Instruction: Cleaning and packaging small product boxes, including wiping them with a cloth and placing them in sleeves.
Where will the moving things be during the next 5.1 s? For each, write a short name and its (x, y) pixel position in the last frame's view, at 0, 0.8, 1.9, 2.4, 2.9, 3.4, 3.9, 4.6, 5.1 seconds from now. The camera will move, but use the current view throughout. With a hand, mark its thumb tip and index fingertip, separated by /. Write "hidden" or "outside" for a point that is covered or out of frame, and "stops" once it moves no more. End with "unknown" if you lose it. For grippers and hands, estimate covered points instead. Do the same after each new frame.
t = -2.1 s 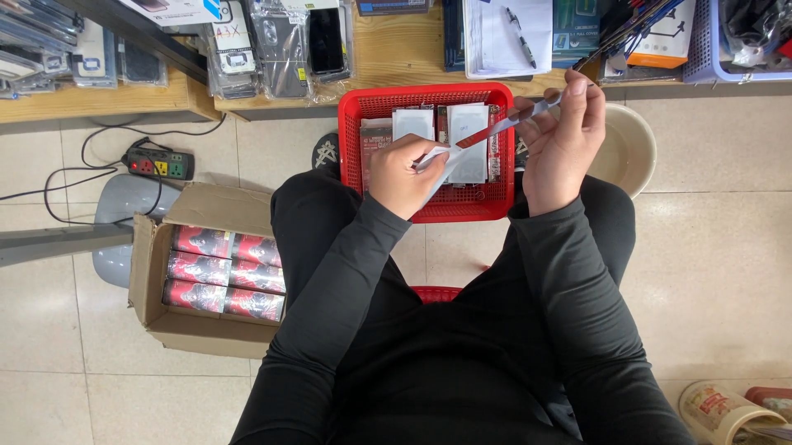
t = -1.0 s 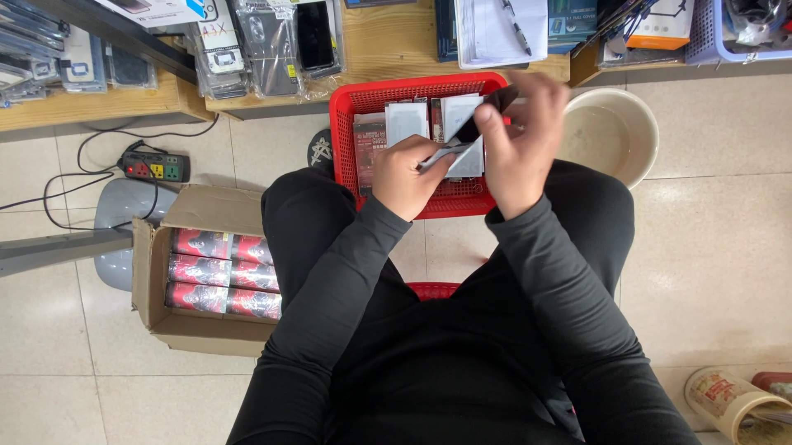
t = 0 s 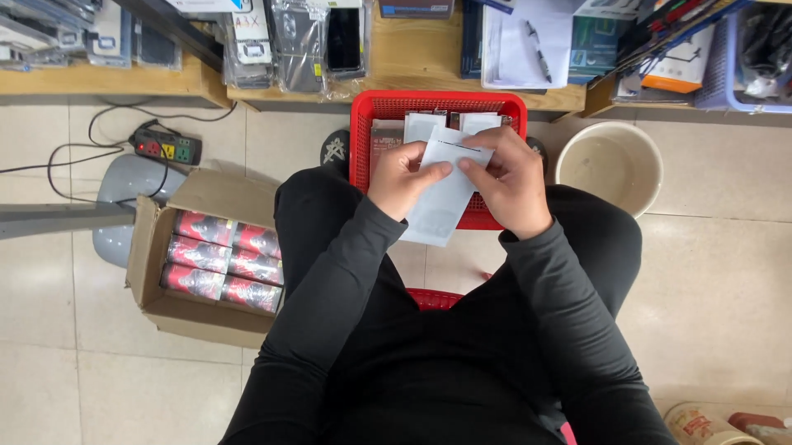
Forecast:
white paper sleeve: (443, 185) (443, 157) (416, 130) (461, 157) (423, 133) (421, 164) stops
white sleeve with blue handwriting: (479, 122) (479, 122) (479, 122) (479, 122) (479, 122) (479, 122) (479, 122) (474, 159) hidden
left hand: (458, 165)/(449, 164) (452, 134)/(443, 136) (411, 105)/(411, 113) (467, 139)/(454, 147) (419, 110)/(414, 123) (345, 121)/(348, 114) (365, 115)/(369, 112) (392, 131)/(394, 126) (411, 138)/(398, 118)
right hand: (464, 164)/(465, 143) (453, 140)/(454, 122) (402, 182)/(403, 202) (479, 106)/(471, 132) (442, 134)/(443, 144) (434, 166)/(443, 166) (440, 161)/(454, 160) (486, 174)/(494, 167) (476, 153)/(476, 142)

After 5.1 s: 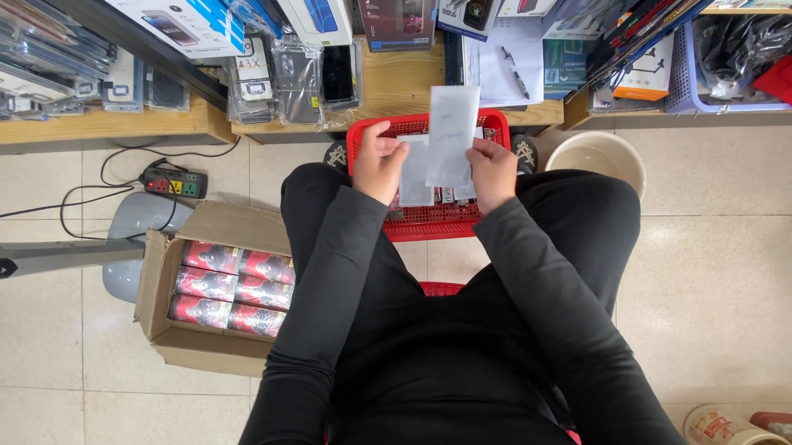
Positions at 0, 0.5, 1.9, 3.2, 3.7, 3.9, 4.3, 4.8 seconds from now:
white sleeve with blue handwriting: (452, 137) (398, 156) (414, 163) (417, 152) (491, 199) (483, 211) (487, 216) (464, 211)
black screen protector with eagle print: hidden hidden hidden (401, 102) (479, 159) (485, 158) (538, 139) (459, 184)
left hand: (406, 143)/(392, 124) (401, 131)/(413, 136) (385, 134)/(434, 136) (392, 136)/(427, 136) (457, 185)/(477, 192) (468, 194)/(490, 195) (470, 216)/(510, 211) (438, 164)/(478, 164)
right hand: (469, 154)/(469, 144) (422, 196)/(420, 213) (416, 228)/(407, 209) (419, 209)/(415, 202) (514, 162)/(466, 131) (526, 156)/(475, 127) (603, 100)/(565, 80) (505, 124)/(474, 111)

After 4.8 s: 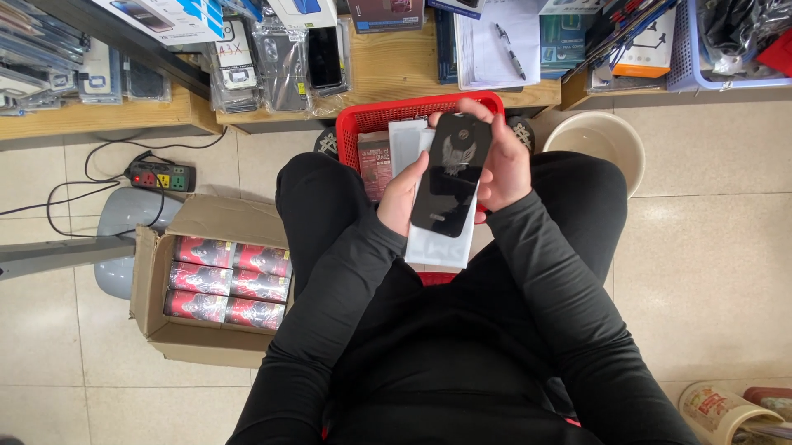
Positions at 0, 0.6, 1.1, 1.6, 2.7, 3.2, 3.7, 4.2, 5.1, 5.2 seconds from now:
white sleeve with blue handwriting: (439, 235) (421, 190) (409, 185) (369, 171) (390, 179) (412, 190) (419, 203) (415, 186) (362, 162) (362, 161)
black screen protector with eagle print: (450, 174) (433, 175) (417, 169) (380, 146) (397, 157) (420, 174) (434, 186) (421, 172) (352, 135) (353, 135)
left hand: (427, 155)/(470, 153) (416, 151)/(451, 149) (391, 147)/(419, 129) (347, 120)/(388, 109) (357, 125)/(416, 121) (388, 136)/(431, 129) (427, 165)/(450, 142) (392, 137)/(441, 138) (310, 117)/(340, 91) (309, 118)/(324, 87)
right hand: (498, 110)/(465, 96) (482, 145)/(465, 94) (424, 200)/(403, 154) (393, 255)/(365, 216) (406, 248)/(379, 197) (418, 217)/(393, 171) (448, 182)/(439, 123) (449, 175)/(448, 109) (420, 228)/(392, 177) (418, 227)/(392, 178)

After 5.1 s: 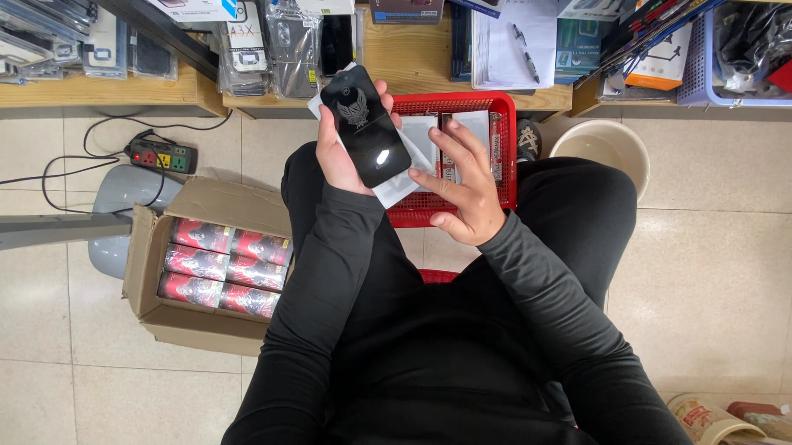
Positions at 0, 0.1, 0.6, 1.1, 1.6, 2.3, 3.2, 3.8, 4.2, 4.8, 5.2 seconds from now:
white sleeve with blue handwriting: (375, 155) (376, 153) (390, 167) (390, 164) (402, 170) (433, 161) (423, 157) (428, 162) (424, 164) (427, 149) (431, 184)
black screen protector with eagle print: (366, 126) (368, 125) (382, 129) (383, 130) (410, 142) (451, 170) (484, 167) (482, 169) (477, 167) (470, 163) (447, 152)
left hand: (326, 104)/(358, 80) (326, 105)/(342, 75) (335, 109)/(355, 75) (337, 108)/(356, 77) (387, 114)/(390, 80) (470, 174)/(452, 104) (443, 149)/(426, 100) (442, 143)/(431, 104) (438, 140)/(427, 103) (445, 147)/(432, 104) (430, 140)/(463, 129)
right hand: (434, 224)/(408, 171) (432, 224)/(408, 172) (434, 218)/(415, 167) (437, 221)/(419, 167) (434, 228)/(406, 185) (481, 165)/(457, 124) (530, 124)/(481, 95) (528, 126)/(480, 98) (522, 124)/(474, 95) (511, 131)/(491, 92) (510, 127)/(495, 91)

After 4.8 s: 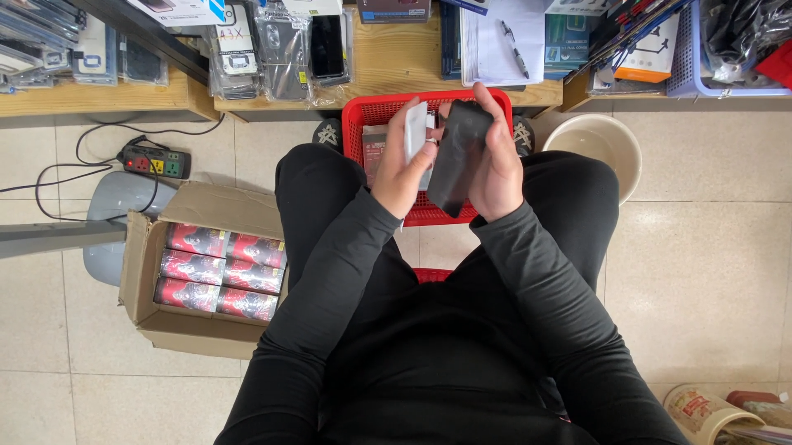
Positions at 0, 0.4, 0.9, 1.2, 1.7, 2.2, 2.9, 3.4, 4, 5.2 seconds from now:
white sleeve with blue handwriting: (416, 146) (421, 181) (411, 184) (412, 183) (441, 211) (445, 192) (441, 167) (442, 193) (453, 209) (462, 210)
black screen protector with eagle print: (459, 158) (436, 148) (420, 156) (419, 153) (457, 177) (532, 158) (499, 170) (528, 150) (535, 143) (512, 137)
left hand: (433, 143)/(420, 100) (419, 136)/(452, 125) (388, 144)/(440, 135) (387, 136)/(441, 134) (432, 160)/(474, 156) (456, 163)/(457, 179) (453, 165)/(428, 177) (449, 168)/(459, 142) (471, 183)/(473, 184) (457, 168)/(460, 166)
right hand: (498, 125)/(478, 87) (497, 121)/(482, 86) (494, 122)/(454, 116) (492, 122)/(454, 119) (502, 144)/(463, 101) (588, 101)/(526, 78) (502, 117)/(485, 91) (582, 91)/(530, 75) (606, 91)/(546, 72) (574, 96)/(525, 73)

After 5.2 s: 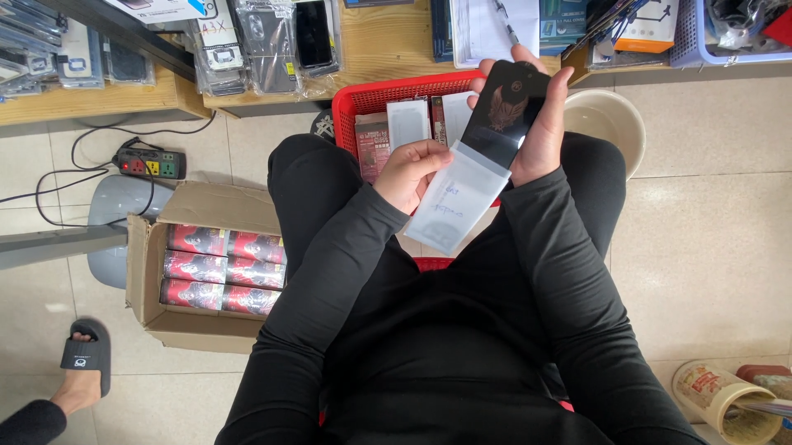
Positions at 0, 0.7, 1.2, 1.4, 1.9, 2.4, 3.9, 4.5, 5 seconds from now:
white sleeve with blue handwriting: (455, 199) (430, 158) (431, 153) (431, 151) (430, 154) (410, 135) (400, 108) (410, 141) (409, 140)
left hand: (449, 155)/(451, 154) (412, 117)/(411, 114) (442, 140)/(432, 140) (441, 139)/(431, 139) (439, 138)/(431, 139) (411, 107)/(405, 116) (390, 93)/(390, 102) (372, 108)/(366, 92) (379, 106)/(376, 90)
right hand: (564, 73)/(512, 52) (438, 139)/(442, 97) (441, 126)/(444, 106) (441, 127)/(445, 103) (444, 127)/(446, 109) (409, 170)/(411, 168) (429, 126)/(425, 133) (423, 154)/(429, 150) (427, 151)/(435, 145)

